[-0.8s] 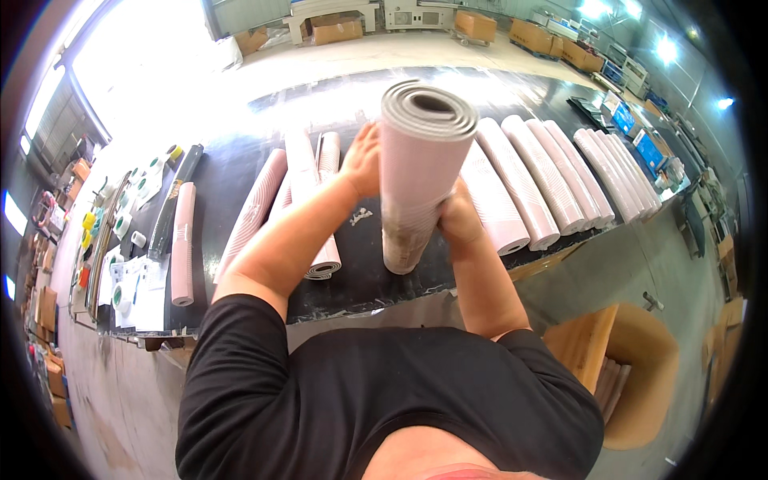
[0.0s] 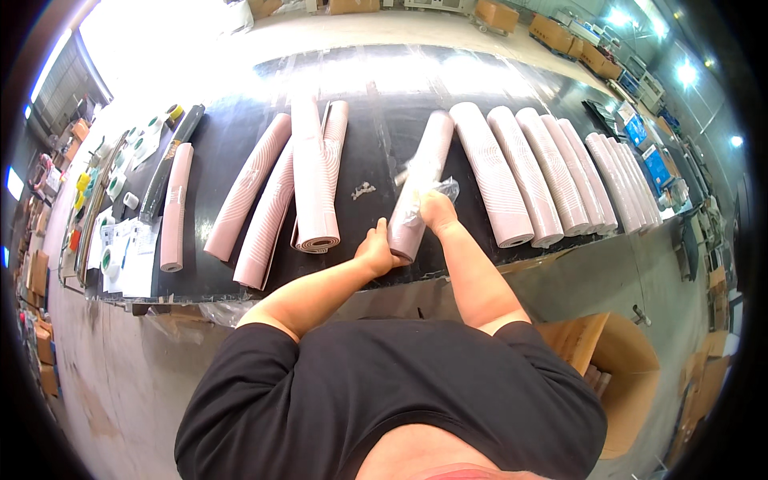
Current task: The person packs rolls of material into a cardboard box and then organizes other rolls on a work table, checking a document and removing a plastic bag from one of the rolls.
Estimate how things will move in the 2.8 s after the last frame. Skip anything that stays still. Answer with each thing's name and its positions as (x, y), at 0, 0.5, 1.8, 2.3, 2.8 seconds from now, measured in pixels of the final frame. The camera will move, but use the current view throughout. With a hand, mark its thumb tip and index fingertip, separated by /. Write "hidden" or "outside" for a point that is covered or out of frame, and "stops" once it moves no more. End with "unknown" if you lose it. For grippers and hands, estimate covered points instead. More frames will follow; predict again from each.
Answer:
rolled pink mat: (422, 180) (410, 177) (381, 178) (388, 172) (363, 189)
clear plastic bag: (426, 198) (417, 219) (426, 271) (446, 310) (197, 219)
left hand: (407, 264)/(380, 221) (428, 258)/(383, 218) (397, 228)/(409, 231) (438, 281)/(445, 275) (164, 205)/(184, 204)
right hand: (418, 196)/(420, 201) (422, 241)/(421, 252) (400, 239)/(406, 228) (412, 238)/(429, 225) (421, 174)/(421, 160)

